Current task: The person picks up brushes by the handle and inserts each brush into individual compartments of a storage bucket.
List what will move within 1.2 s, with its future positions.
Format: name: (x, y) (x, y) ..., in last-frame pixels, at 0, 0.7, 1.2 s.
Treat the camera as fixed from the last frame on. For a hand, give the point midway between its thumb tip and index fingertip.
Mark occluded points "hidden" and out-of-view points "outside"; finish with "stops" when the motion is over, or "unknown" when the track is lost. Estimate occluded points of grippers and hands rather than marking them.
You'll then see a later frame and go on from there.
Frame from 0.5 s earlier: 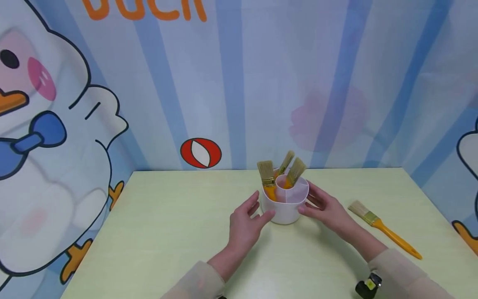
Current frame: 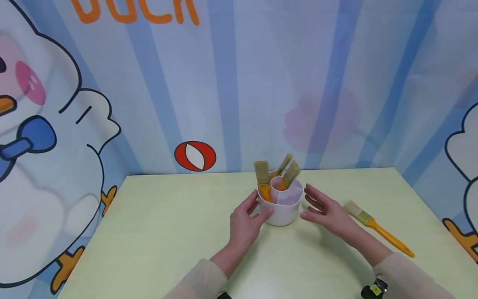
right hand: (299, 195) (333, 199) (355, 211)

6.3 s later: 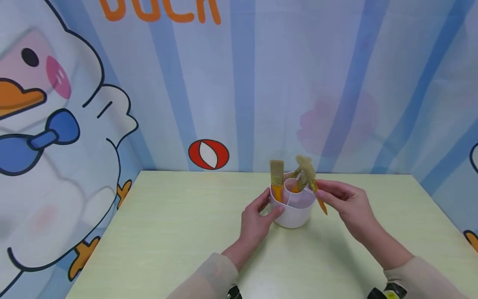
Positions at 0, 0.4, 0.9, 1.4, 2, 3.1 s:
orange-handled paintbrush: (314, 189) (304, 182) (299, 181) (293, 183) (294, 187) (298, 189)
right hand: (308, 184) (299, 179) (294, 178) (289, 180) (292, 185) (295, 186)

